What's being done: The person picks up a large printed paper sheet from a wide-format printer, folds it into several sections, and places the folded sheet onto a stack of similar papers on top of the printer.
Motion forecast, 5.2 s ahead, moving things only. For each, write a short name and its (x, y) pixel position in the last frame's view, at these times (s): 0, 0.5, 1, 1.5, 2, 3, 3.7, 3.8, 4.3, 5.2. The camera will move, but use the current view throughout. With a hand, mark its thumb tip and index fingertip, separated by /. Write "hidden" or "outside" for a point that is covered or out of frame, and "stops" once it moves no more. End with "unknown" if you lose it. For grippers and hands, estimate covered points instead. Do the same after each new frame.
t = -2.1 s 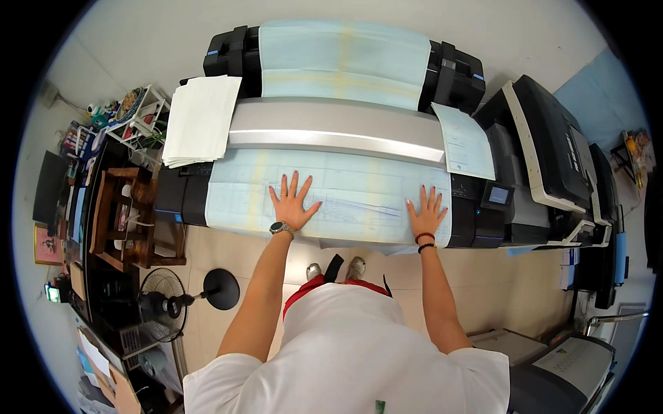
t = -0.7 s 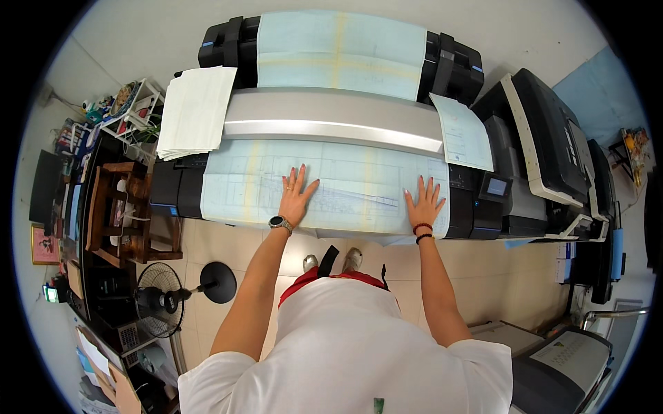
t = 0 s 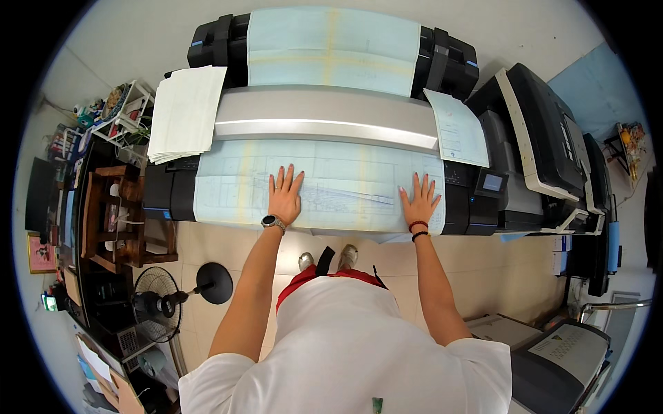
large pale blue sheet with technical drawing: (319, 188) (325, 186) (325, 187) (329, 185) (329, 185) (338, 185) (345, 191) (342, 192) (341, 189) (347, 191)
left hand: (293, 194)/(301, 172) (293, 193)/(301, 173) (292, 192)/(301, 172) (291, 192)/(300, 172) (291, 192)/(300, 172) (289, 192)/(298, 172) (284, 186)/(294, 168) stops

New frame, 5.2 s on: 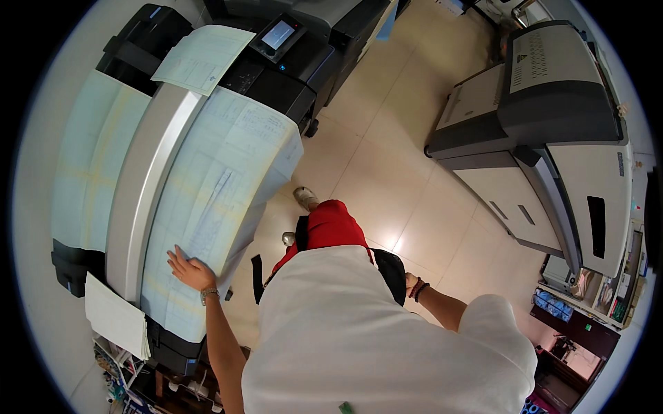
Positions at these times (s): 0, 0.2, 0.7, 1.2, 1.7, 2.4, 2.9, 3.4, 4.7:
right hand: (404, 281)/(386, 277) (401, 279)/(384, 275) (393, 279)/(381, 275) (387, 242)/(366, 249) (384, 229)/(366, 242) (393, 281)/(374, 278) (388, 314)/(374, 307) (391, 306)/(379, 302) (411, 286)/(404, 290)

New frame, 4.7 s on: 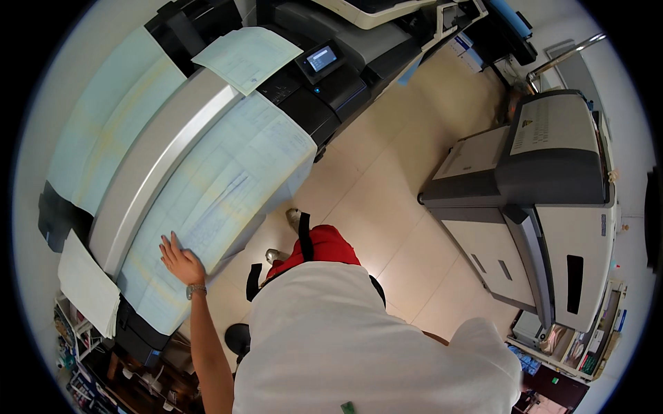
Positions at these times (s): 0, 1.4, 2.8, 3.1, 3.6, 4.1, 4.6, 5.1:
large pale blue blueprint sheet: (112, 114) (112, 114) (112, 114) (112, 114) (112, 116) (85, 109) (156, 94) (175, 161)
large pale blue sheet with technical drawing: (223, 197) (207, 212) (198, 225) stops
right hand: (389, 319)/(382, 322) (243, 157)/(244, 135) (207, 133)/(211, 119) (164, 74)/(172, 61) (164, 41)/(169, 39) unknown

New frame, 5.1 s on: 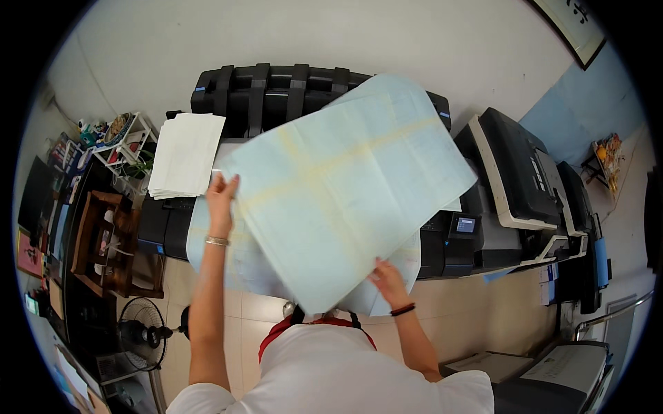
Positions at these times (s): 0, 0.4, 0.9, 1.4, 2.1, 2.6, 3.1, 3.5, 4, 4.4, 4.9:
large pale blue blueprint sheet: (342, 191) (295, 219) (280, 230) (281, 238) (284, 253) (295, 262) (289, 264) (287, 259) (278, 253) (289, 256) (274, 253)
left hand: (236, 180)/(235, 177) (161, 202)/(162, 192) (151, 218)/(150, 208) (149, 222)/(150, 216) (160, 244)/(164, 243) (181, 257)/(175, 257) (182, 270)/(181, 264) (185, 263)/(185, 257) (196, 251)/(196, 244) (199, 263)/(198, 255) (208, 265)/(208, 258)
right hand: (379, 262)/(372, 260) (349, 255)/(345, 252) (382, 189)/(379, 169) (393, 176)/(398, 176) (389, 250)/(388, 242) (359, 254)/(381, 238) (360, 257)/(372, 244) (382, 244)/(375, 239) (335, 233)/(326, 219) (385, 216)/(379, 207) (354, 208)/(346, 204)

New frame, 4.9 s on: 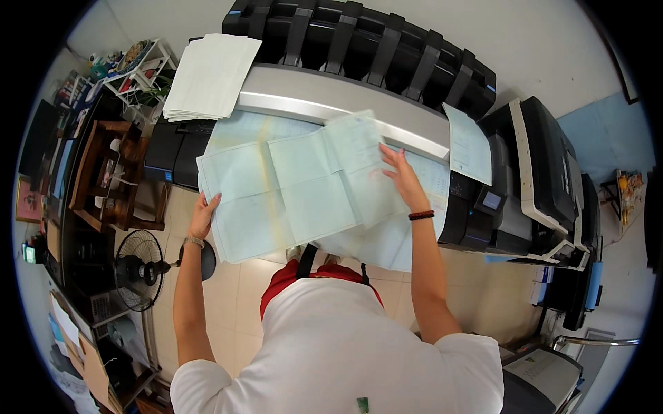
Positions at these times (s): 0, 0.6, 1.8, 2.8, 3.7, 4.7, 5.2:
large pale blue blueprint sheet: (300, 188) (296, 200) (279, 192) (224, 73) (220, 65) stops
large pale blue sheet with printed tables: (469, 146) (469, 146) (469, 146) (469, 146) (471, 148) (399, 150) (387, 161)
left hand: (220, 195)/(220, 188) (213, 209)/(215, 205) (255, 192)/(255, 185) (254, 102)/(258, 75) (299, 116)/(309, 93) (362, 149)/(365, 125) (349, 168)/(351, 149)
right hand: (395, 155)/(385, 149) (376, 171)/(370, 160) (306, 166)/(311, 150) (390, 220)/(400, 207) (446, 174)/(459, 161) (473, 155)/(467, 138) (432, 167)/(453, 150)

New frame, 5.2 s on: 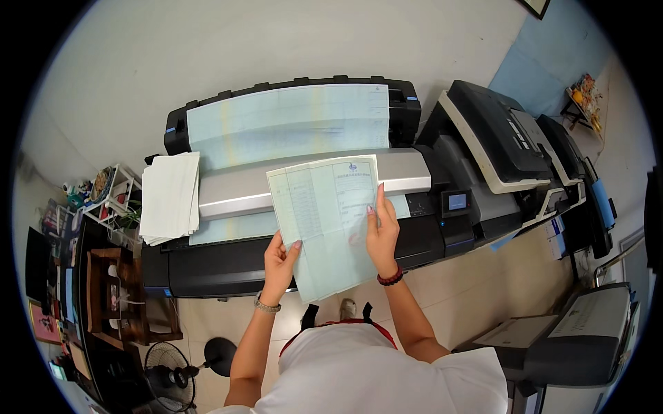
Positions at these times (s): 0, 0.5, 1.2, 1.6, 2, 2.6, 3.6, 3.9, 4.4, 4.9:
large pale blue sheet with printed tables: (329, 224) (320, 221) (302, 250) (304, 248) (307, 238) (311, 244) (312, 249) (293, 244) (289, 267) (298, 268)
left hand: (299, 244)/(296, 227) (249, 242)/(246, 231) (171, 273)/(165, 261) (163, 269)/(158, 260) (164, 282)/(162, 278) (205, 297)/(207, 299) (179, 247)/(185, 253) (148, 261)/(154, 261) (167, 292)/(172, 296) (181, 268)/(177, 269)
right hand: (369, 210)/(380, 187) (409, 194)/(418, 184) (444, 188)/(449, 184) (449, 170)/(451, 171) (454, 148)/(456, 148) (436, 153)/(438, 153) (449, 174)/(450, 173) (447, 180)/(448, 179) (412, 216)/(414, 214) (402, 216)/(406, 211)

